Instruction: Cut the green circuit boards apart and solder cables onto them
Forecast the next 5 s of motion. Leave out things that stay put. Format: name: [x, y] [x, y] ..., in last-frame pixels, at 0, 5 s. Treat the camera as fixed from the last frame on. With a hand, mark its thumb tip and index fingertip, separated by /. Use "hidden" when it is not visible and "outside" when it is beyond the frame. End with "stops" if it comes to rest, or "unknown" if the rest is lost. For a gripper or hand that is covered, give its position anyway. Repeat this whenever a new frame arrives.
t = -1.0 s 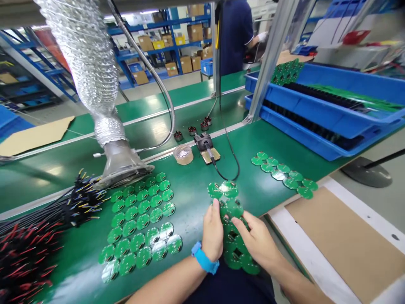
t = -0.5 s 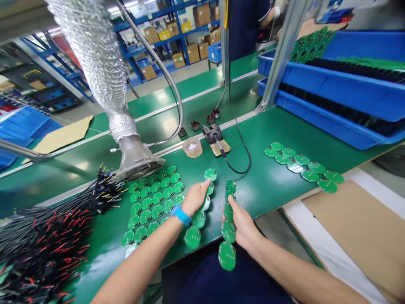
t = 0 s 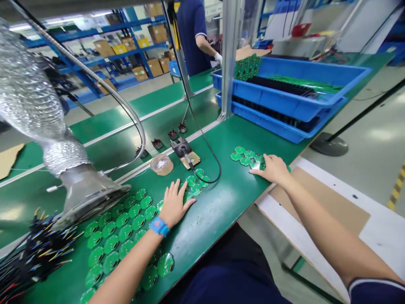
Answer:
small stack of green circuit board strips: [248, 68] [269, 37]
left hand: [193, 199]/[185, 183] [202, 123]/[199, 114]
right hand: [249, 172]/[258, 158] [275, 43]/[279, 35]

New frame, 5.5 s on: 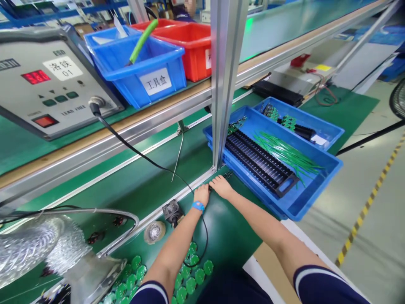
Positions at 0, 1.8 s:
left hand: [209, 191]/[208, 186] [203, 187]/[189, 177]

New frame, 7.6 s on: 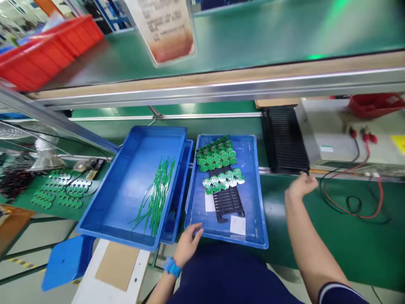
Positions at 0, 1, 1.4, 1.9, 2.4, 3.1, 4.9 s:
blue tray with green offcuts: [136, 186] [136, 186] [136, 186] [136, 186] [136, 186] hidden [242, 226]
green circuit board panel: [223, 181] [219, 181] [215, 170] [212, 163] [213, 165] [205, 170] hidden
left hand: [202, 230]/[203, 225] [204, 168]/[197, 160] [201, 168]/[197, 161] [196, 163]/[197, 161] [196, 164]/[195, 160] unknown

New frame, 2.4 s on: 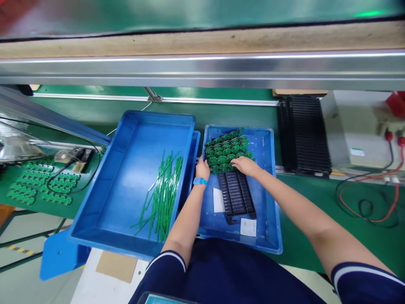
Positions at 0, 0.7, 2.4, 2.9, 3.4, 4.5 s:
blue tray with green offcuts: [138, 182] hidden [263, 238] [255, 204] [249, 177] [250, 174]
green circuit board panel: [227, 163] [225, 175] hidden hidden hidden hidden
teal-handled pliers: hidden hidden [153, 240] [153, 240] [171, 219] [166, 217]
bunch of green circuit board panels: hidden hidden [107, 248] [107, 248] [107, 248] [109, 237]
right hand: [231, 166]/[232, 164] [205, 196]/[203, 191] unknown

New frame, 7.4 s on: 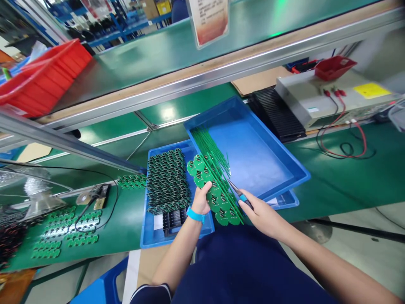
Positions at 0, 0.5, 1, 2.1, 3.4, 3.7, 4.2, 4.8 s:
teal-handled pliers: [240, 194] [237, 193] [248, 174] [256, 176] [239, 188] [238, 191] [214, 201] [193, 209]
bunch of green circuit board panels: [216, 190] [214, 189] [213, 188] [216, 190] [220, 189] [220, 190] [192, 210] [173, 225]
left hand: [211, 182]/[211, 179] [209, 181]/[210, 179] [205, 175]/[210, 174] [201, 177]/[214, 176] [210, 175]/[215, 175] [211, 177]/[215, 175] [187, 206]/[187, 198] [177, 229]/[180, 219]
right hand: [240, 202]/[235, 189] [237, 201]/[232, 195] [244, 180]/[243, 178] [251, 184]/[250, 184] [241, 196]/[235, 189] [240, 198]/[233, 193] unknown

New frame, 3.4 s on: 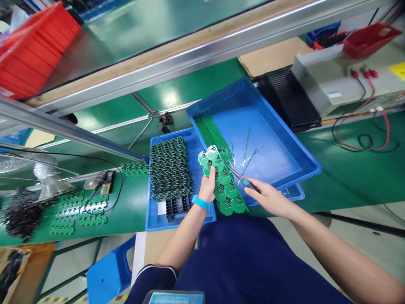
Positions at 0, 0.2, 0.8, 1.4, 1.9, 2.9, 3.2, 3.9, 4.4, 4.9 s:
teal-handled pliers: [244, 181] [243, 184] [216, 192] [194, 199] [189, 203] [187, 203] [188, 203] [187, 205] [179, 198] [188, 196]
bunch of green circuit board panels: [223, 181] [223, 182] [192, 201] [173, 212] [170, 216] [170, 214] [172, 216] [173, 212] [166, 209] [171, 207]
left hand: [213, 166]/[218, 166] [214, 168]/[218, 166] [189, 196]/[189, 188] [179, 216]/[182, 206] [161, 227]/[153, 218] [159, 223]/[155, 219] [161, 226]/[160, 220] [161, 221]/[162, 217] [150, 217]/[148, 211] [157, 212]/[153, 206]

